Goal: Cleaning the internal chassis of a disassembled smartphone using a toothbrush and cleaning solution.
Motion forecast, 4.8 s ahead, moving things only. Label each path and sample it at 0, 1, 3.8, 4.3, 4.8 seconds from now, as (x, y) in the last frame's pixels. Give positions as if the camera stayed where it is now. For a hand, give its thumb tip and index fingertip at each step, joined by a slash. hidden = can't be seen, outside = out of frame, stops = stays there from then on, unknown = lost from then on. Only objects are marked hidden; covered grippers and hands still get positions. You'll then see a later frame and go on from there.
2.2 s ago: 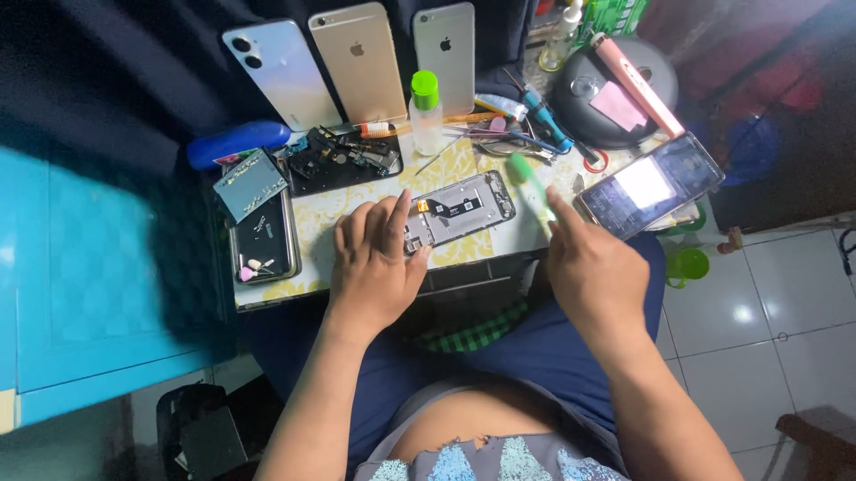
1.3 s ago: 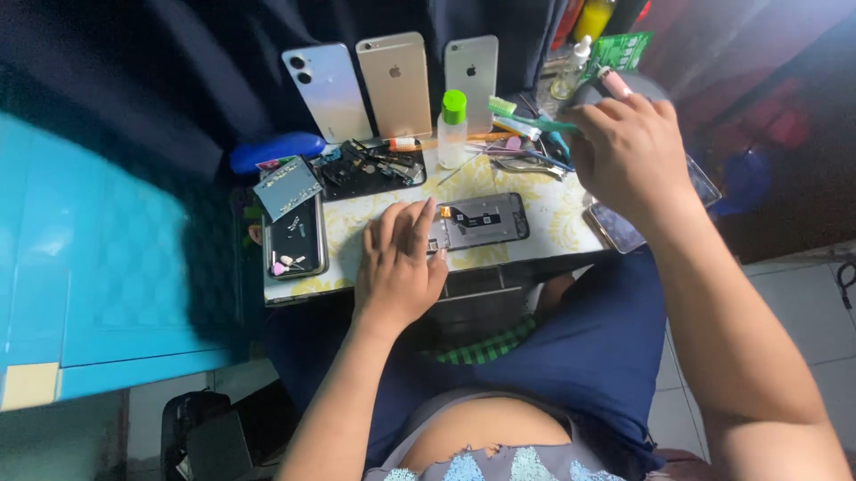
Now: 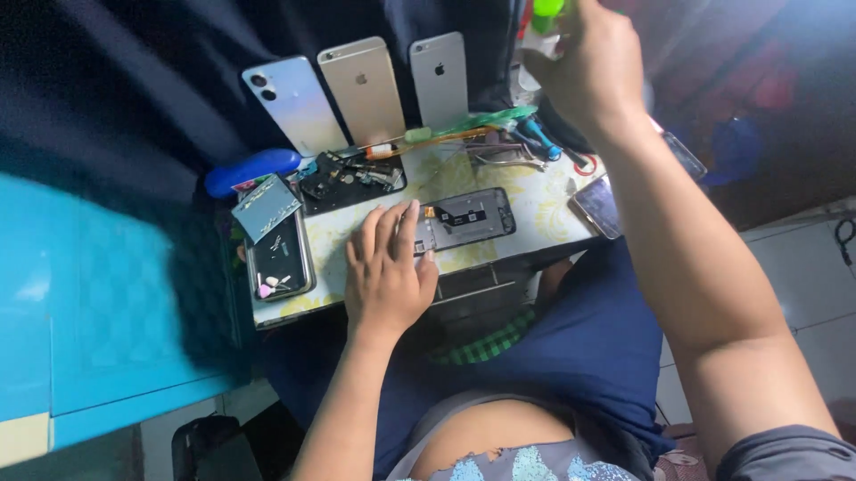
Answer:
clear bottle with green cap: (538, 43) (518, 56) stops
right hand: (523, 54)/(551, 24) (524, 68)/(567, 65) (474, 197)/(472, 184) (488, 198)/(481, 186) (519, 224)/(503, 228)

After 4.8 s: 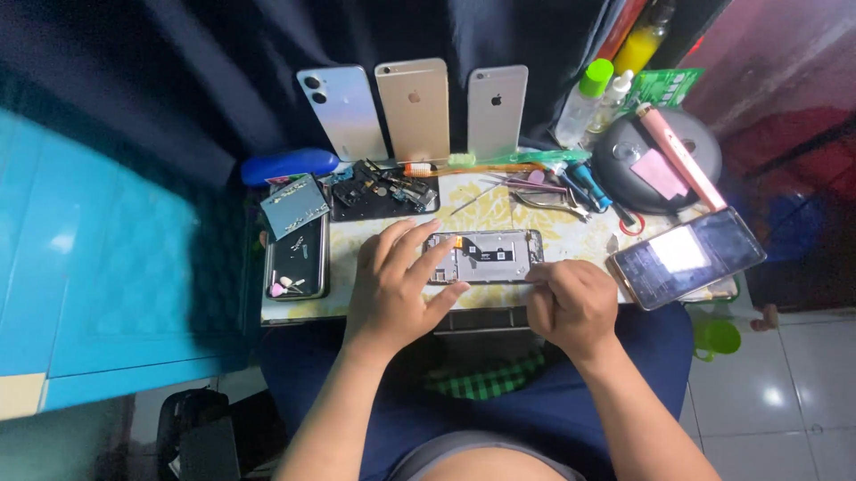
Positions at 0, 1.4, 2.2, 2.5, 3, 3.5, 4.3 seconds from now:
green toothbrush: (522, 158) (522, 158) (522, 158) (522, 158) (501, 164) (491, 163) (482, 225)
gray smartphone chassis with flex cable: (484, 257) (474, 256) (420, 242) (417, 248) (417, 251) (429, 251) (433, 249)
left hand: (468, 285)/(454, 241) (450, 286)/(440, 219) (441, 218)/(445, 220) (393, 231)/(432, 223) (397, 227)/(436, 220) (436, 241)/(449, 233) (447, 240)/(446, 249)
right hand: (550, 278)/(531, 278) (495, 282)/(517, 217) (456, 286)/(467, 248) (516, 208)/(527, 192) (515, 168)/(522, 154) (516, 168)/(516, 159) (508, 223)/(503, 237)

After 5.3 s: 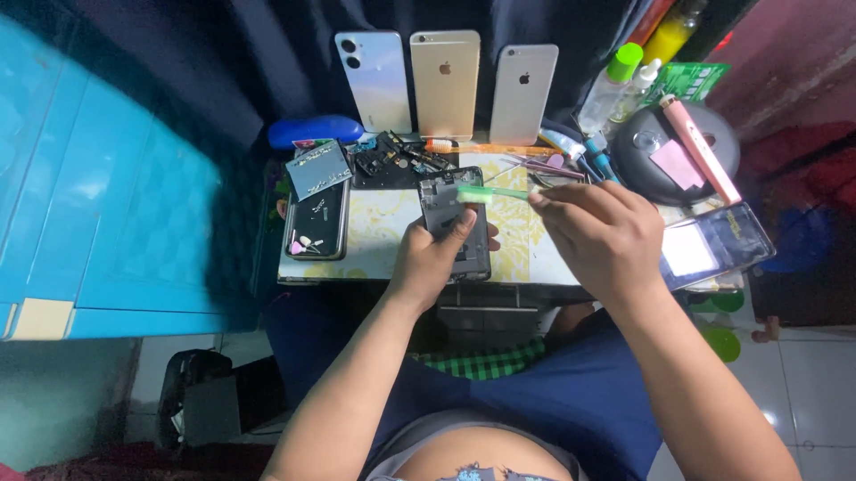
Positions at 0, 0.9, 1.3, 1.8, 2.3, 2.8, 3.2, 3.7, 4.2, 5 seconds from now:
green toothbrush: (516, 194) (509, 204) (503, 201) (557, 201) (521, 223) (497, 243) (514, 239) (507, 233) (537, 359) (521, 261)
gray smartphone chassis with flex cable: (455, 222) (455, 219) (455, 217) (453, 220) (446, 216) (443, 214) (443, 216) (443, 214) (444, 210) (442, 206)
left hand: (487, 211)/(487, 221) (494, 211)/(490, 220) (484, 200)/(490, 219) (460, 196)/(480, 212) (459, 210)/(471, 206) (454, 202)/(459, 202) (461, 200)/(470, 203) (462, 204)/(459, 204) (443, 197)/(461, 184) (462, 231)/(448, 185)
right hand: (542, 201)/(539, 210) (534, 217)/(538, 229) (526, 211)/(526, 224) (557, 220)/(570, 201) (533, 242)/(529, 223) (516, 267)/(512, 253) (535, 263)/(530, 252) (524, 261)/(518, 246) (618, 458)/(500, 461) (526, 308)/(512, 273)

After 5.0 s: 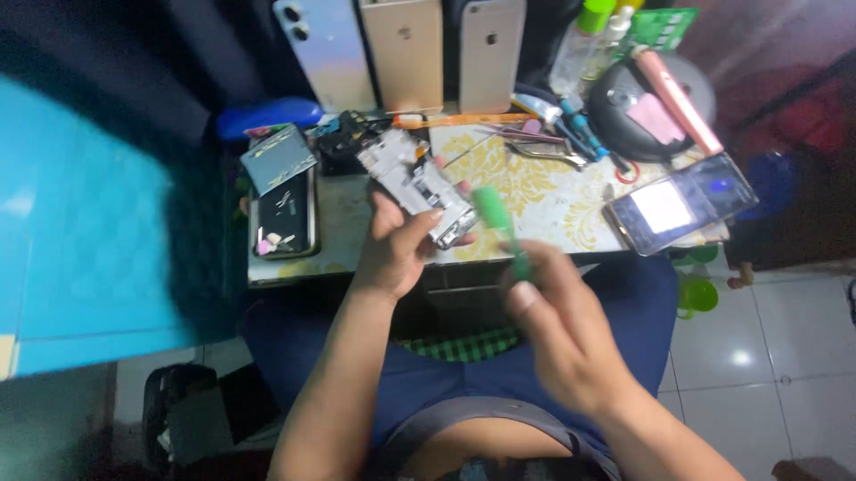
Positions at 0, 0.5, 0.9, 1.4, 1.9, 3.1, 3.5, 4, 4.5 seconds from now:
green toothbrush: (511, 240) (489, 253) (487, 241) (496, 234) (502, 237) (540, 146) stops
gray smartphone chassis with flex cable: (417, 188) (429, 181) (439, 183) (440, 181) (440, 184) (406, 258) (444, 244) (476, 196) (504, 188)
left hand: (442, 213)/(422, 164) (451, 216)/(430, 177) (453, 216)/(446, 180) (450, 214)/(447, 176) (454, 219)/(448, 176) (411, 268)/(405, 246) (451, 260)/(439, 231) (296, 187)/(250, 145) (405, 168)/(392, 162)
right hand: (518, 289)/(500, 253) (514, 261)/(509, 243) (516, 240)/(505, 231) (521, 240)/(515, 229) (529, 246)/(523, 230) (457, 231)/(443, 236) (459, 250)/(465, 265) (495, 197)/(495, 221) (531, 179)/(521, 200)

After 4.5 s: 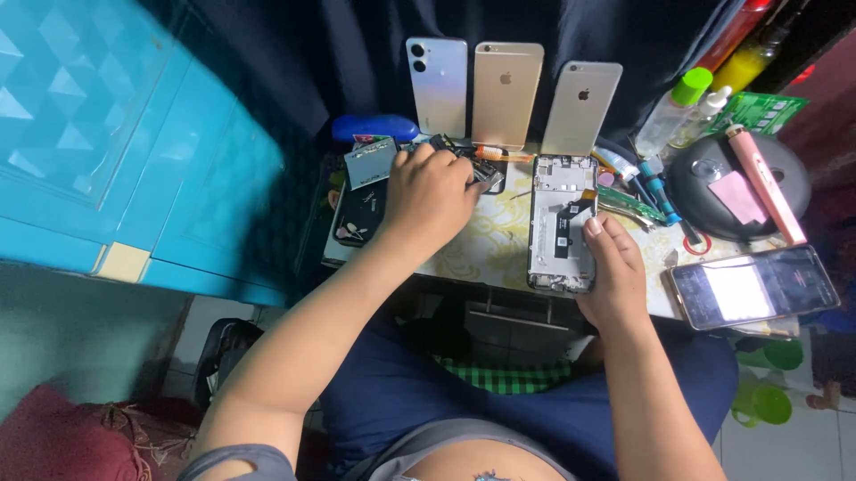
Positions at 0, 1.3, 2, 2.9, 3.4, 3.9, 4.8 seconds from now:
gray smartphone chassis with flex cable: (563, 223) (570, 224) (558, 208) (440, 155) (428, 159) (447, 160) (448, 154)
small phone motherboard: (481, 174) hidden (411, 152) (378, 246) (398, 241) (484, 251) (418, 212)
left hand: (477, 190)/(466, 182) (455, 139)/(450, 154) (398, 118)/(412, 92) (377, 214)/(383, 181) (400, 214)/(397, 178) (454, 226)/(466, 183) (400, 210)/(424, 208)
right hand: (591, 222)/(578, 240) (598, 224)/(579, 237) (580, 213)/(566, 222) (463, 198)/(468, 139) (476, 177)/(473, 148) (495, 260)/(494, 247) (475, 192)/(485, 138)

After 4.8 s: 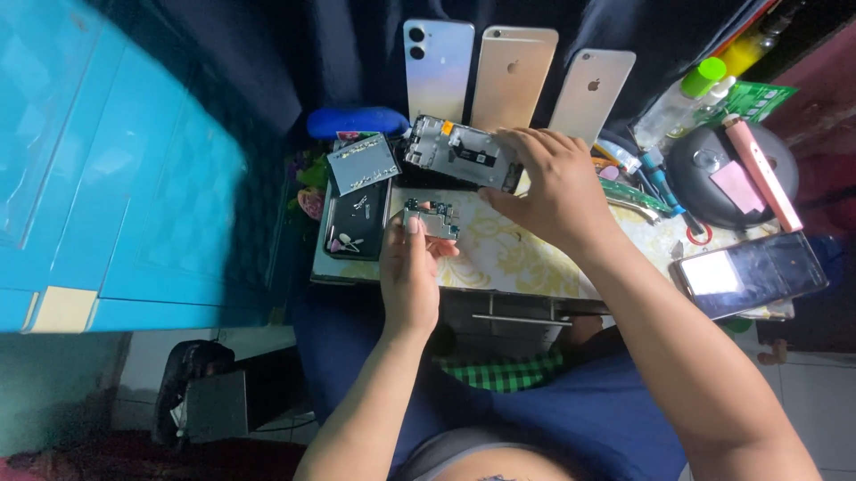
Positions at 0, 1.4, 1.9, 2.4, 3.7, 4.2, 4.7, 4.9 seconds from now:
gray smartphone chassis with flex cable: (464, 154) (456, 218) stops
small phone motherboard: (432, 220) (594, 250) (591, 245) (585, 247) stops
thin blue pry tool: hidden hidden hidden hidden (618, 245) (607, 259) (608, 268) (607, 271)
left hand: (413, 219)/(435, 214) (587, 244)/(584, 225) (590, 247)/(574, 223) (586, 252)/(566, 230) (580, 266)/(582, 243) (588, 273)/(578, 274) (594, 285)/(579, 286) (585, 281)/(573, 286)

